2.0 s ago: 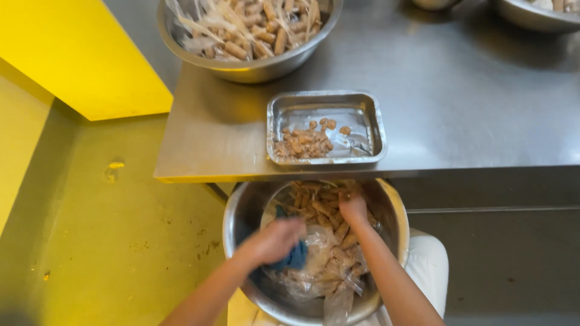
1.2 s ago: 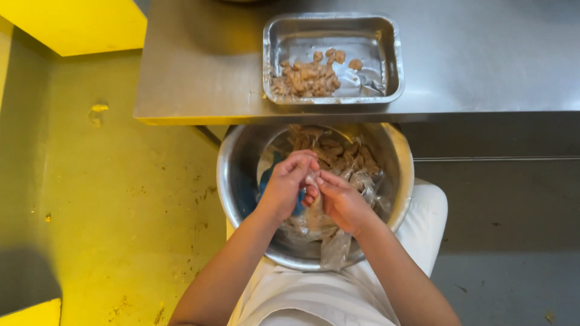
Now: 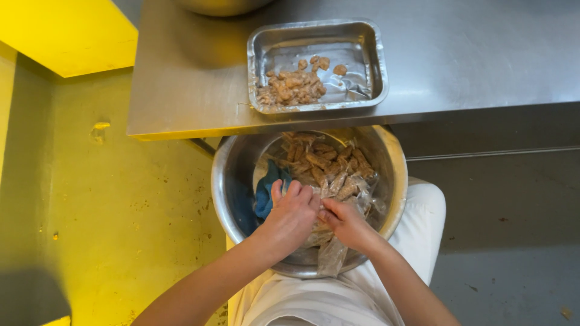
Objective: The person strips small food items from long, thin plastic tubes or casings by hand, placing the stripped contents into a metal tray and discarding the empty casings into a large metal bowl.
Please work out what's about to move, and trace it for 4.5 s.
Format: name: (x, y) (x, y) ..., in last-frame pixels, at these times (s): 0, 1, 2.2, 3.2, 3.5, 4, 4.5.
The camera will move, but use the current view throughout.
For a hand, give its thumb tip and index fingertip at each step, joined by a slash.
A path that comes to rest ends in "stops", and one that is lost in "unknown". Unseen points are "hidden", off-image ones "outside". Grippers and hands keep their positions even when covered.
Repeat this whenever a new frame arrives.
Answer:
small sausage in clear casing: (321, 212) (357, 183) (297, 228) (318, 187) (327, 195) (317, 217) (316, 222)
left hand: (314, 207)/(312, 203) (338, 184)/(326, 142) (245, 128)/(243, 100) (297, 155)/(295, 156) (247, 126)/(252, 118) (312, 217)/(312, 215) (313, 223)/(313, 217)
right hand: (317, 212)/(317, 213) (357, 186)/(355, 191) (309, 215)/(306, 218) (336, 184)/(332, 183) (338, 194)/(333, 191) (318, 214)/(316, 208) (317, 220)/(318, 213)

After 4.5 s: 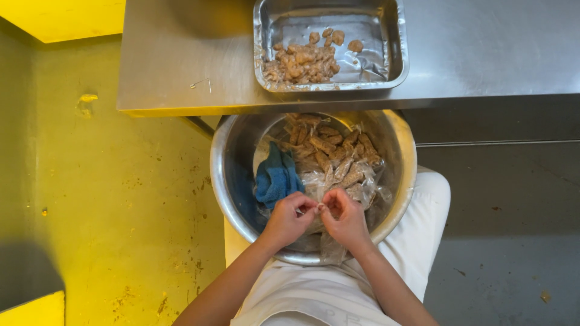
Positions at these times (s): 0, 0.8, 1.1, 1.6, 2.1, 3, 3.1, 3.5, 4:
blue cloth: (277, 177) (277, 177) (277, 177) (277, 177) (277, 177) (287, 190) (276, 192) stops
small sausage in clear casing: (321, 210) (323, 209) (323, 209) (319, 212) (320, 219) (313, 203) (303, 203) outside hidden
left hand: (318, 211)/(318, 205) (319, 211)/(318, 207) (320, 214)/(317, 212) (316, 212)/(319, 209) (320, 201)/(321, 198) (283, 179)/(279, 175) (295, 193)/(278, 160) (236, 92)/(219, 33) (311, 148)/(318, 144)
right hand: (322, 208)/(323, 201) (328, 206)/(329, 198) (327, 206)/(327, 199) (321, 213)/(322, 207) (327, 204)/(319, 203) (313, 198)/(308, 202) (310, 187)/(299, 183) (285, 122)/(292, 113) (312, 157)/(305, 159)

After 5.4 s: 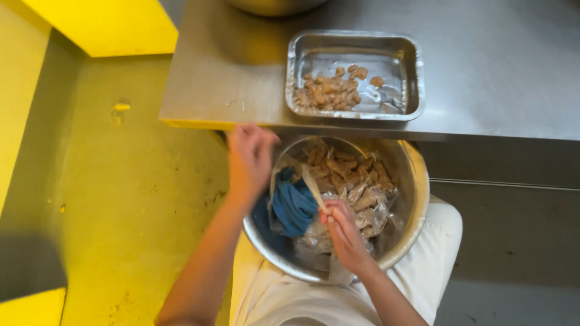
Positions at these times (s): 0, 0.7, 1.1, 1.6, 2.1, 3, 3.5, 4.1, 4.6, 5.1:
blue cloth: (293, 205) (293, 205) (293, 205) (293, 205) (293, 205) (293, 205) (293, 205) (303, 202) (313, 211) (318, 226)
small sausage in clear casing: (325, 212) (337, 199) (356, 197) (345, 213) (339, 188) (337, 227) (326, 230) (338, 229) (321, 229) (329, 209)
left hand: (270, 137)/(277, 139) (267, 128)/(268, 123) (356, 197)/(363, 196) (259, 103)/(260, 100) (346, 202)/(353, 213) (334, 231)/(334, 229) (324, 229)/(327, 225) (309, 204)/(309, 201) (299, 196)/(306, 211) (326, 225)/(335, 211)
right hand: (331, 216)/(323, 227) (357, 196)/(350, 195) (362, 191)/(359, 186) (357, 199)/(349, 201) (362, 185)/(357, 186) (340, 224)/(339, 215) (325, 231)/(325, 226) (342, 213)/(335, 212) (319, 228)/(316, 233) (362, 175)/(352, 158)

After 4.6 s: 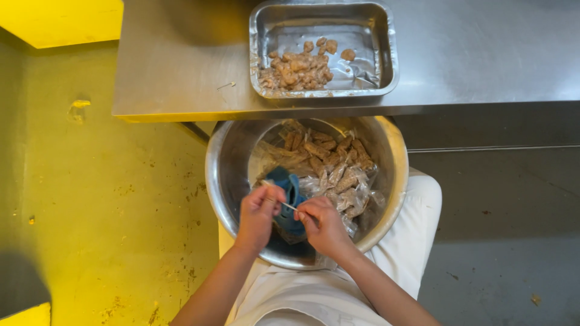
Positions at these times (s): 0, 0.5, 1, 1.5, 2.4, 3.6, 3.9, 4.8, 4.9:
blue cloth: (286, 201) (292, 217) stops
small sausage in clear casing: (302, 216) (308, 194) hidden hidden hidden hidden hidden hidden hidden
small sausage in clear casing: hidden hidden (366, 170) (327, 221) (342, 210) (346, 197) (311, 174) (321, 218) (316, 215)
left hand: (275, 184)/(284, 199) (306, 211)/(314, 196) (326, 200)/(324, 186) (309, 151)/(316, 164) (331, 209)/(331, 196) (280, 156)/(279, 126) (317, 196)/(324, 202) (313, 219)/(312, 218) (312, 217)/(309, 214)
right hand: (299, 214)/(296, 220) (340, 155)/(328, 138) (364, 151)/(363, 160) (332, 200)/(326, 208) (344, 207)/(347, 220) (344, 197)/(342, 196) (334, 167)/(328, 170) (320, 213)/(320, 207) (318, 213)/(323, 207)

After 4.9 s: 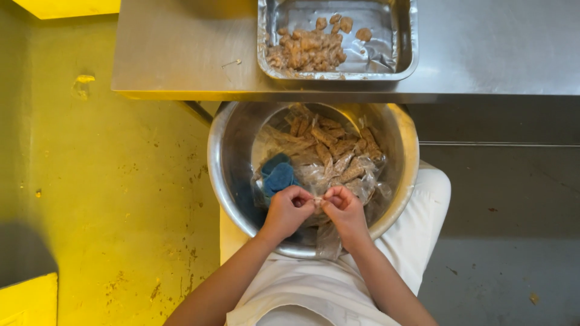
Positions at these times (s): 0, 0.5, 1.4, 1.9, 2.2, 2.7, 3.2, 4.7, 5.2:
blue cloth: (279, 176) (279, 176) (296, 197) (314, 217) stops
small sausage in clear casing: (319, 204) (318, 204) (313, 214) (321, 181) hidden hidden hidden hidden hidden
small sausage in clear casing: hidden hidden hidden hidden (351, 187) (347, 190) (345, 212) (320, 157) (304, 193)
left hand: (314, 205)/(312, 202) (314, 205)/(314, 200) (315, 198)/(316, 211) (314, 200)/(324, 177) (323, 124)/(335, 102) (363, 170)/(366, 175) (316, 140)/(319, 132) (336, 178)/(344, 192) (242, 98)/(234, 70)
right hand: (321, 202)/(326, 195) (320, 206)/(316, 200) (309, 213)/(306, 219) (346, 178)/(335, 172) (354, 190)/(355, 185) (358, 187)/(351, 170) (344, 196)/(336, 200) (338, 155)/(335, 155) (318, 185)/(316, 180)

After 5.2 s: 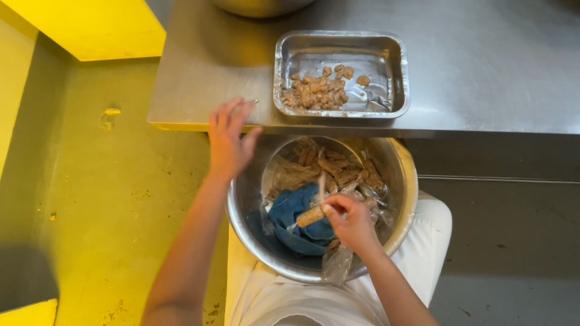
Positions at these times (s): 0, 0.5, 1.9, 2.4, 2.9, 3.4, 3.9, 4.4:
blue cloth: (300, 220) (300, 220) (300, 220) (300, 220) (312, 226) (310, 221) (306, 229) (306, 229)
small sausage in clear casing: (311, 216) (323, 189) (331, 221) (325, 224) (338, 229) (316, 231) hidden hidden
left hand: (258, 130)/(253, 106) (303, 166)/(311, 165) (327, 223)/(326, 221) (321, 224)/(320, 221) (310, 202)/(313, 193) (298, 194)/(303, 199) (302, 178)/(311, 167) (316, 167)/(324, 173)
right hand: (324, 209)/(322, 204) (342, 185)/(339, 184) (332, 217)/(331, 210) (331, 226)/(325, 218) (341, 215)/(333, 216) (313, 228)/(309, 233) (324, 172)/(330, 159) (354, 189)/(360, 182)

